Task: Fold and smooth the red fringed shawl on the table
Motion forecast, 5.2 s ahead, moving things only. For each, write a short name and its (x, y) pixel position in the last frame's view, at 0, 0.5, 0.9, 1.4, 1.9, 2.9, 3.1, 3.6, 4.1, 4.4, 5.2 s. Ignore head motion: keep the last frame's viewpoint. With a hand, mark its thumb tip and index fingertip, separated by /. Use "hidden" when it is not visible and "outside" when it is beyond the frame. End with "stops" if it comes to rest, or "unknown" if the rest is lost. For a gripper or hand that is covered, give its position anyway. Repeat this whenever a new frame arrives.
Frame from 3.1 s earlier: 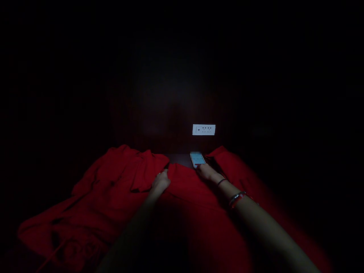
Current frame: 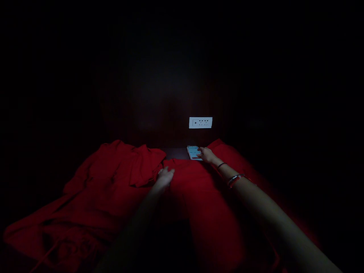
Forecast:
red fringed shawl: (185, 183) (186, 185) (187, 185) (185, 187) (185, 187) (185, 189) (185, 189) (185, 188) (185, 187) (184, 189) (186, 190)
right hand: (198, 155)/(198, 151) (197, 188)/(195, 187) (206, 189)/(200, 184) (190, 184)/(187, 185) (199, 189)/(194, 188) (198, 204)/(190, 194) (204, 204)/(196, 193) (201, 198)/(192, 184) (183, 191)/(176, 189) (176, 184)/(178, 183) (204, 193)/(201, 181)

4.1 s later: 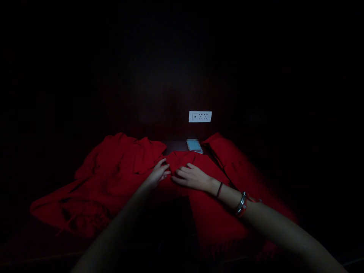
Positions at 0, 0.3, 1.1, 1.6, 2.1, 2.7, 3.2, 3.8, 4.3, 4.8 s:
left hand: (170, 165)/(167, 158) (166, 164)/(166, 157) (166, 164)/(155, 155) (170, 171)/(166, 159) (174, 162)/(172, 159) (173, 161)/(173, 160) (170, 164)/(173, 151) (181, 170)/(182, 158) (189, 190)/(185, 165) (188, 183)/(182, 163)
right hand: (181, 178)/(175, 177) (175, 173)/(177, 172) (200, 180)/(198, 171) (215, 206)/(209, 188) (195, 159)/(195, 160) (194, 160)/(195, 162) (186, 158)/(186, 158) (189, 149)/(189, 145) (202, 185)/(199, 174) (219, 171)/(218, 168)

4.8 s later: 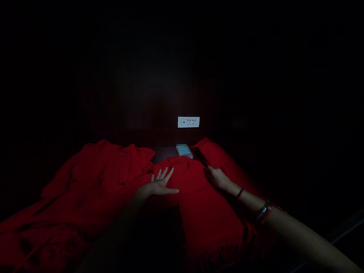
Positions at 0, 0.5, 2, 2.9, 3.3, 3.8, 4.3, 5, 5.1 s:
left hand: (179, 190)/(172, 169) (176, 181)/(167, 169) (181, 197)/(169, 173) unknown
right hand: (209, 174)/(208, 172) (200, 175)/(199, 169) (185, 182)/(186, 166) (177, 181)/(178, 168) (177, 173)/(178, 164) (177, 172)/(177, 165) (190, 162)/(191, 161) (185, 169)/(186, 162) (188, 175)/(188, 165)

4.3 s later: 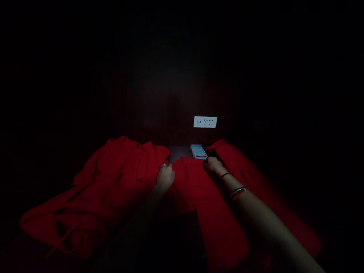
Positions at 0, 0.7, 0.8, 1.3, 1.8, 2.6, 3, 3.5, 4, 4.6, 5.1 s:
left hand: (173, 171)/(172, 167) (169, 172)/(169, 164) (169, 172)/(169, 164) (172, 171)/(169, 165) (177, 175)/(174, 166) (180, 174)/(177, 167) (183, 174)/(174, 166) (175, 173)/(170, 162) (186, 178)/(177, 164) (184, 186)/(179, 170) (181, 180)/(179, 167)
right hand: (205, 163)/(206, 163) (201, 171)/(201, 163) (204, 178)/(204, 167) (218, 171)/(217, 161) (192, 201)/(190, 182) (192, 203)/(189, 182) (201, 188)/(191, 180) (203, 184)/(202, 175) (206, 184)/(206, 173) (188, 208)/(187, 188) (216, 189)/(213, 178)

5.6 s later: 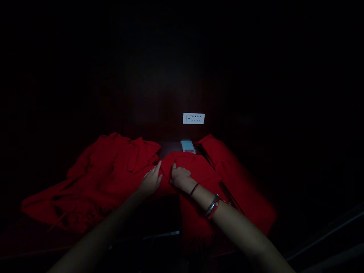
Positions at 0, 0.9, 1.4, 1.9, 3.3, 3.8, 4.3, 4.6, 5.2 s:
red fringed shawl: (177, 176) (178, 185) (179, 185) (181, 181) stops
left hand: (162, 174)/(161, 162) (134, 186)/(141, 182) (197, 177)/(196, 168) (191, 176)/(193, 169) (198, 173)/(198, 163) (192, 167)/(194, 163) (198, 167)/(202, 165) (197, 165)/(200, 162) (198, 164)/(201, 161)
right hand: (174, 177)/(175, 165) (226, 160)/(229, 147) (226, 190)/(218, 185) (256, 192)/(250, 193) (231, 162)/(225, 156) (218, 180)/(218, 170) (240, 175)/(240, 174) (249, 176)/(246, 177) (248, 177)/(246, 172)

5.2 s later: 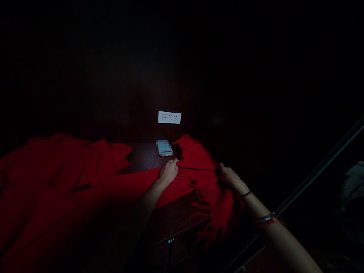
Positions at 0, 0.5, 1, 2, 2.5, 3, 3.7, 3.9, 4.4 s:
left hand: (175, 166)/(179, 162) (183, 181)/(183, 174) (178, 167)/(176, 161) (172, 169)/(172, 164) (179, 172)/(181, 168) unknown
right hand: (222, 174)/(219, 170) (197, 157)/(201, 148) (185, 146)/(187, 146) (185, 147)/(186, 142) (218, 188)/(214, 190) (231, 193)/(220, 194) (214, 174)/(213, 177) (217, 172)/(214, 172) (210, 175)/(210, 170)

